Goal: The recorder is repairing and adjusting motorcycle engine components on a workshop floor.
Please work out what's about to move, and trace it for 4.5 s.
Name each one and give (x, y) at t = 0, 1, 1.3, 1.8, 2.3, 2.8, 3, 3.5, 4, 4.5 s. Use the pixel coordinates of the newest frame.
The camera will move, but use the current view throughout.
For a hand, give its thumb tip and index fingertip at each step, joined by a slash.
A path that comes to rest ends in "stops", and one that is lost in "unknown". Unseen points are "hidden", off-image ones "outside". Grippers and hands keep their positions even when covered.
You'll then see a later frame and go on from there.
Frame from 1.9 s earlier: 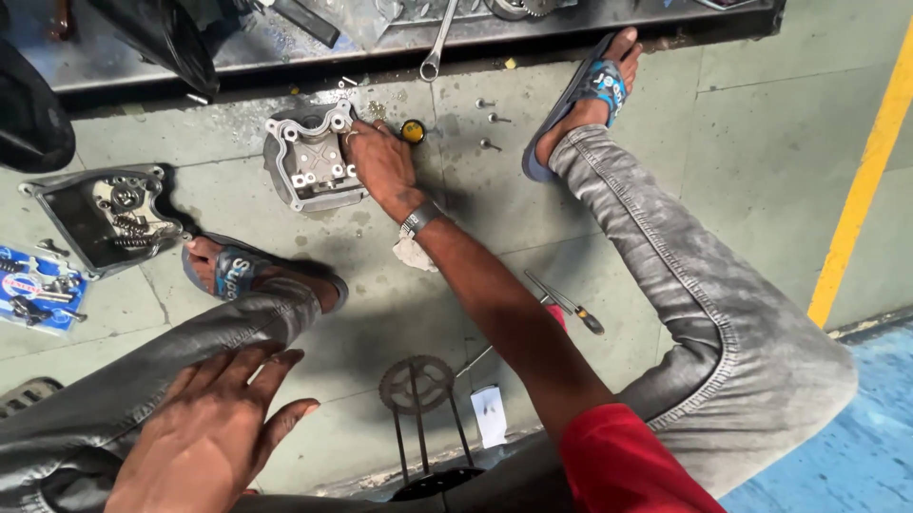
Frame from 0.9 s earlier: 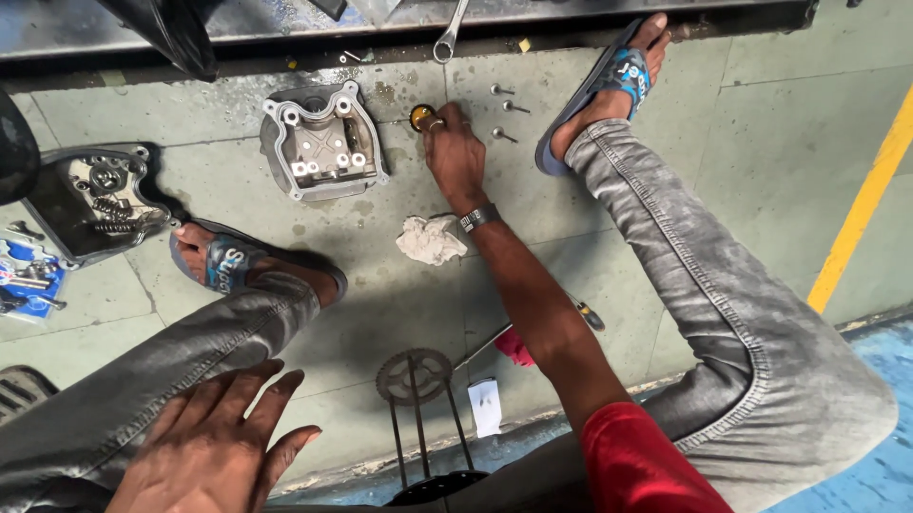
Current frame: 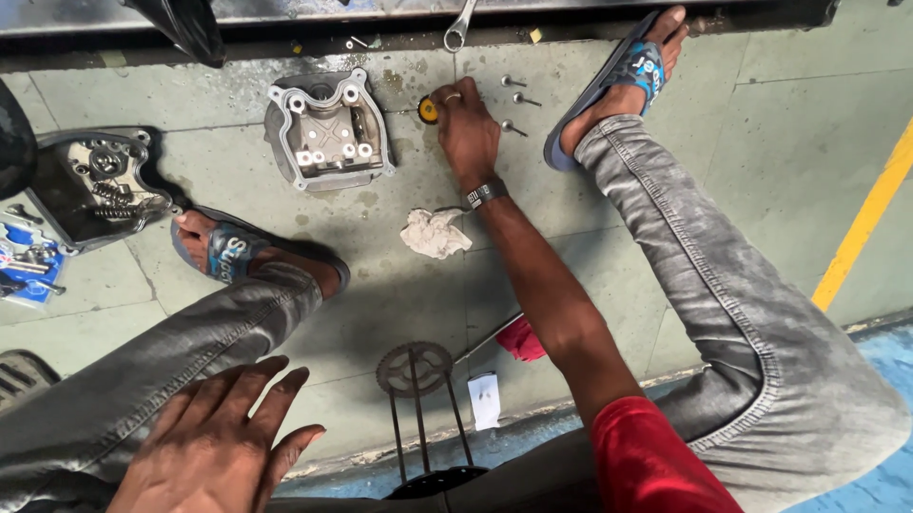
right hand: (440, 103)/(437, 98) (433, 116)/(436, 103) (426, 118)/(430, 106) (370, 136)/(375, 122) (358, 121)/(362, 109) (359, 120)/(364, 110) (359, 124)/(360, 111) (361, 128)/(360, 116) (363, 132)/(360, 121) (366, 136)/(354, 115)

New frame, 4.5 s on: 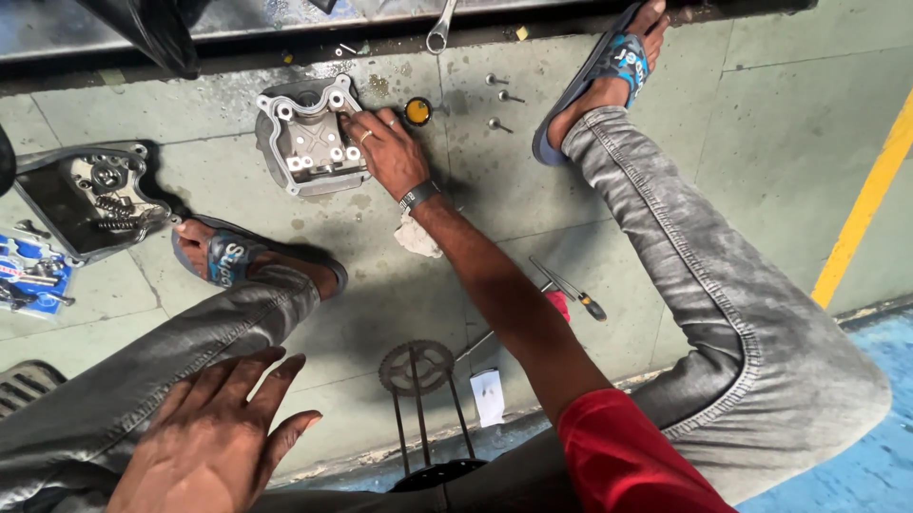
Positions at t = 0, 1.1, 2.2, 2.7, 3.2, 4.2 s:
silver aluminium cylinder head: (311, 137) (311, 137) (322, 147) (300, 164) stops
left hand: (307, 418)/(287, 357) (304, 414)/(281, 353) (316, 181)/(281, 140) (320, 183)/(281, 206) (327, 182)/(282, 188) (321, 186)/(276, 184)
right hand: (357, 142)/(344, 122) (362, 142)/(350, 116) (445, 151)/(439, 136) (431, 132)/(422, 105) (425, 136)/(421, 114) (420, 123)/(425, 114)

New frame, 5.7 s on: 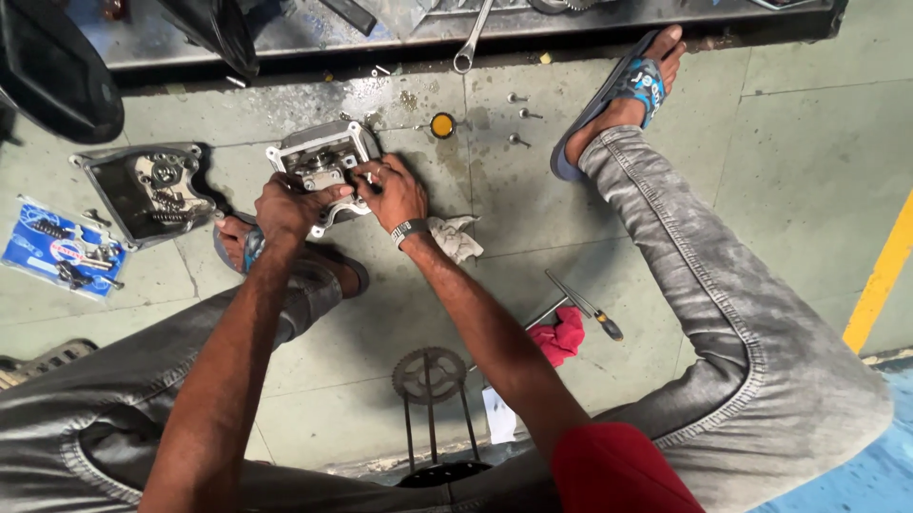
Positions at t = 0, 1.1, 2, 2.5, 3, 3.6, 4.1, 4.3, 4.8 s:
crumpled white rag: (454, 238) (454, 238) (454, 238) (454, 238) (454, 238) (454, 238) (454, 238) (436, 246) (401, 302)
left hand: (346, 191)/(304, 187) (348, 192)/(301, 187) (347, 192)/(302, 190) (347, 192)/(302, 191) (346, 192)/(303, 189) (348, 196)/(300, 193) (352, 195)/(303, 197) (323, 235)/(293, 246) (389, 265)/(381, 263)
right hand: (358, 179)/(358, 169) (361, 177)/(357, 172) (357, 179)/(357, 170) (356, 179)/(355, 171) (359, 178)/(356, 172) (358, 176)/(357, 173) (368, 179)/(373, 171) (440, 261)/(443, 228) (407, 264)/(400, 261)

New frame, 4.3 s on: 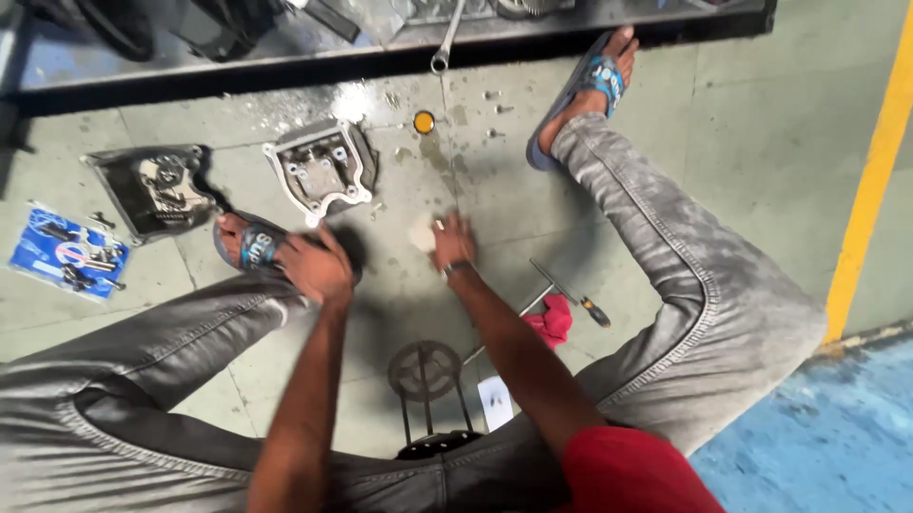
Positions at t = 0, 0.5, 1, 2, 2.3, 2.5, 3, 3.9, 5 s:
silver aluminium cylinder head: (321, 171) (321, 171) (321, 171) (367, 197) (373, 187) (379, 182) (371, 196) (338, 201) (334, 200)
crumpled white rag: (427, 234) (397, 272) (410, 240) (404, 183) (415, 190) (422, 194) (406, 220) (410, 232) (432, 240)
left hand: (323, 222)/(295, 235) (383, 248)/(376, 250) (305, 194)/(286, 207) (342, 157)/(319, 155) (361, 160)/(342, 145) (373, 163)/(358, 141) (388, 160)/(332, 155) (337, 193)/(318, 159) (328, 184)/(296, 165)
right hand: (431, 254)/(433, 223) (401, 251)/(394, 250) (416, 227)/(411, 220) (381, 189)/(401, 168) (393, 195)/(419, 177) (399, 196)/(426, 180) (377, 220)/(409, 210) (413, 231)/(416, 214) (436, 222)/(443, 221)

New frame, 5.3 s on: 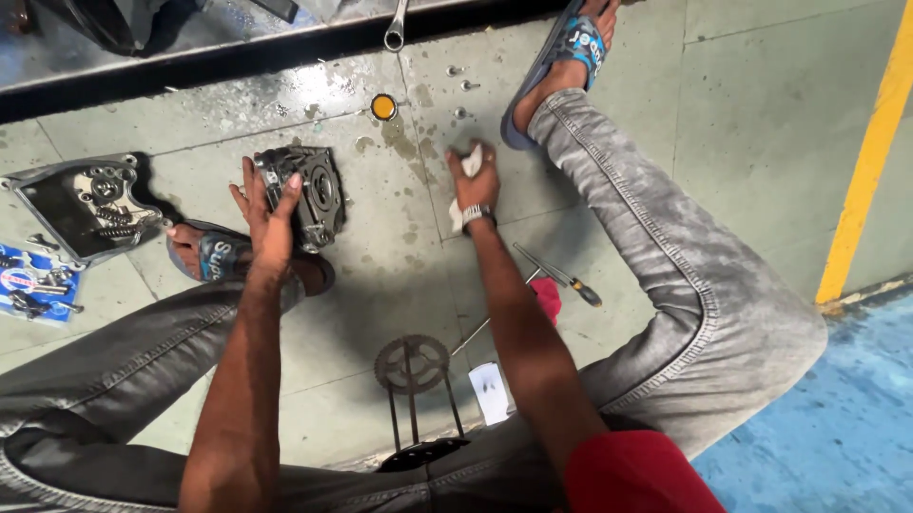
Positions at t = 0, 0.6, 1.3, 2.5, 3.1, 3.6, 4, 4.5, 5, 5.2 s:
silver aluminium cylinder head: (304, 195) (289, 190) (269, 189) (266, 187) (262, 185) (263, 184) (265, 180) (277, 178) (295, 179) (292, 179)
crumpled white rag: (465, 182) (418, 123) (438, 175) (435, 219) stops
steel engine valve: (465, 114) (395, 103) (388, 99) (382, 99) (384, 98) (373, 99) (376, 95) stops
left hand: (297, 181)/(254, 159) (304, 180)/(260, 152) (305, 180)/(258, 149) (310, 179)/(262, 147) (317, 175)/(261, 145) (323, 173)/(265, 142) (322, 175)/(266, 144) (316, 177)/(266, 144) (306, 178)/(265, 144) (304, 178)/(263, 144)
right hand: (450, 154)/(473, 143) (403, 107)/(407, 102) (417, 170)/(440, 171) (388, 133)/(390, 90) (392, 137)/(388, 102) (389, 135)/(381, 97) (397, 129)/(391, 93) (400, 128)/(395, 102) (347, 195)/(332, 186) (337, 200)/(325, 192)

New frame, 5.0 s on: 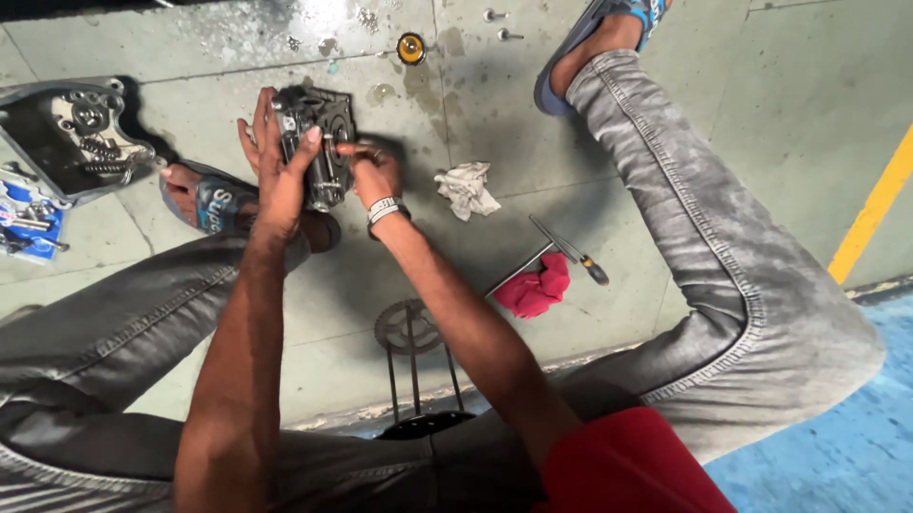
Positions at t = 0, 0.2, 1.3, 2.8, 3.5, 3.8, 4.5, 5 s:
silver aluminium cylinder head: (317, 145) (314, 146) (311, 146) (329, 131) (316, 119) stops
steel engine valve: (411, 47) (411, 47) (411, 47) (412, 53) (411, 55) (417, 60) (427, 68) (434, 73)
left hand: (317, 140)/(272, 96) (316, 139)/(270, 96) (315, 139)/(269, 96) (391, 130)/(323, 87) (398, 122)/(335, 71) (381, 54)/(384, 13) (409, 49)/(413, 30) (349, 67)/(338, 37)
right hand: (357, 160)/(341, 148) (346, 165)/(333, 155) (347, 166)/(338, 148) (418, 51)/(418, 45) (420, 63)/(421, 56) (412, 48)/(414, 42) (445, 81)/(438, 72) (465, 86)/(458, 86)

